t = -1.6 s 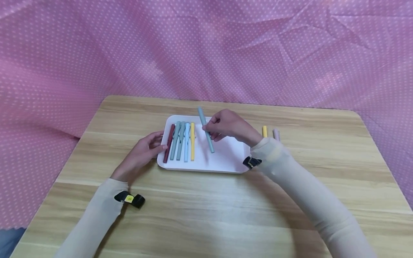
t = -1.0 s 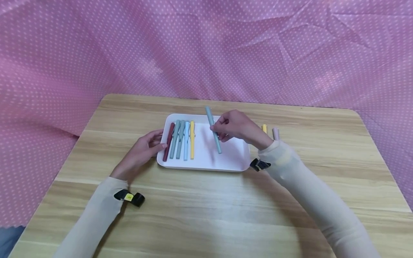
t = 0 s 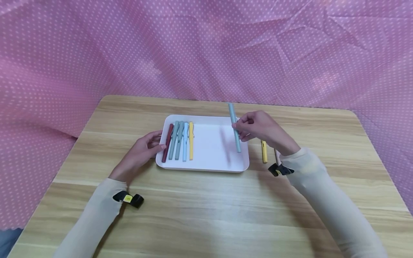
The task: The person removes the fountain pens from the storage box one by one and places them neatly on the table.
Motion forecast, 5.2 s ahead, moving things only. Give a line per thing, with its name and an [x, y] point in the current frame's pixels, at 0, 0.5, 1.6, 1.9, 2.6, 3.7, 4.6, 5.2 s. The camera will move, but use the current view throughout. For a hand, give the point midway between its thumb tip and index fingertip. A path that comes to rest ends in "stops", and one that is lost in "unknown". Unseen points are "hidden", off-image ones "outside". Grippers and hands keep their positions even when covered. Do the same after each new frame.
gray-green fountain pen: [235, 128] [245, 128] [281, 134] [286, 137] [290, 150] stops
right hand: [232, 128] [241, 127] [278, 134] [283, 137] [287, 149] stops

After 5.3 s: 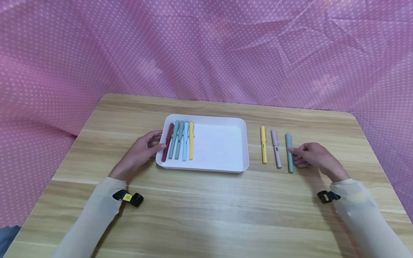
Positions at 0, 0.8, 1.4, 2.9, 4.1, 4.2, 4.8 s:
right hand: [288, 153] [300, 149] [299, 138] [243, 127] [194, 135] [193, 136] [188, 141]

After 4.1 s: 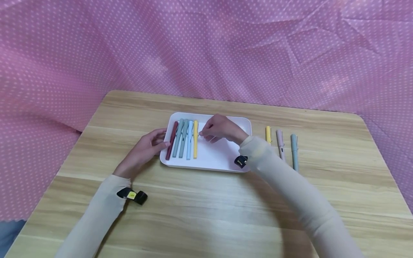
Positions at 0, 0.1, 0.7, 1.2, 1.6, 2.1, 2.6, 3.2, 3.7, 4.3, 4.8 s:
yellow fountain pen: [196, 139] [196, 139] [195, 139] [196, 139] [197, 139] [198, 139] [199, 135] [209, 131] [224, 128] [252, 129] [276, 133]
right hand: [199, 135] [198, 136] [192, 141] [193, 141] [193, 141] [195, 140] [197, 137] [206, 135] [221, 131] [248, 131] [272, 134]

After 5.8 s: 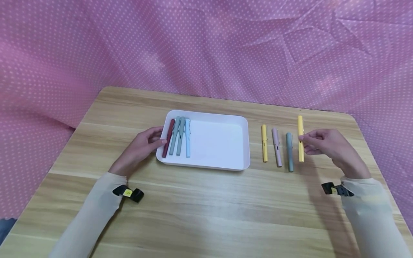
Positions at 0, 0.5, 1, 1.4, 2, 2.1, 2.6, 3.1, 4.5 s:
yellow fountain pen: [301, 138] [304, 147] [302, 153] [302, 154] [302, 155] [302, 155] [302, 154] [303, 155] [291, 147]
right hand: [298, 138] [300, 148] [299, 156] [298, 157] [299, 158] [299, 158] [299, 158] [301, 157] [299, 131]

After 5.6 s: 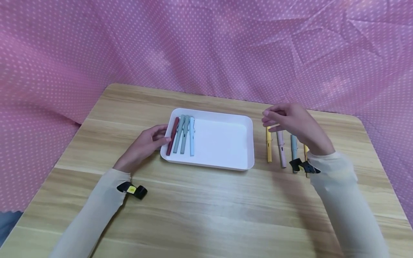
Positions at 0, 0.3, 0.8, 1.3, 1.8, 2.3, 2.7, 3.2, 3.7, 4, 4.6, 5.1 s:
right hand: [261, 114] [250, 112] [225, 116] [203, 124] [194, 136] [190, 139] [190, 138] stops

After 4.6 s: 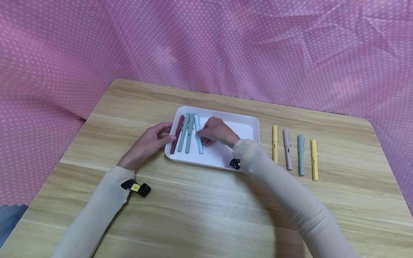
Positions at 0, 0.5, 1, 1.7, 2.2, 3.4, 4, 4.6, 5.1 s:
light blue fountain pen: [199, 134] [199, 133] [201, 127] [221, 125] [241, 131] [278, 179] [278, 194] stops
right hand: [196, 136] [197, 134] [199, 130] [218, 129] [238, 134] [275, 180] [275, 196] stops

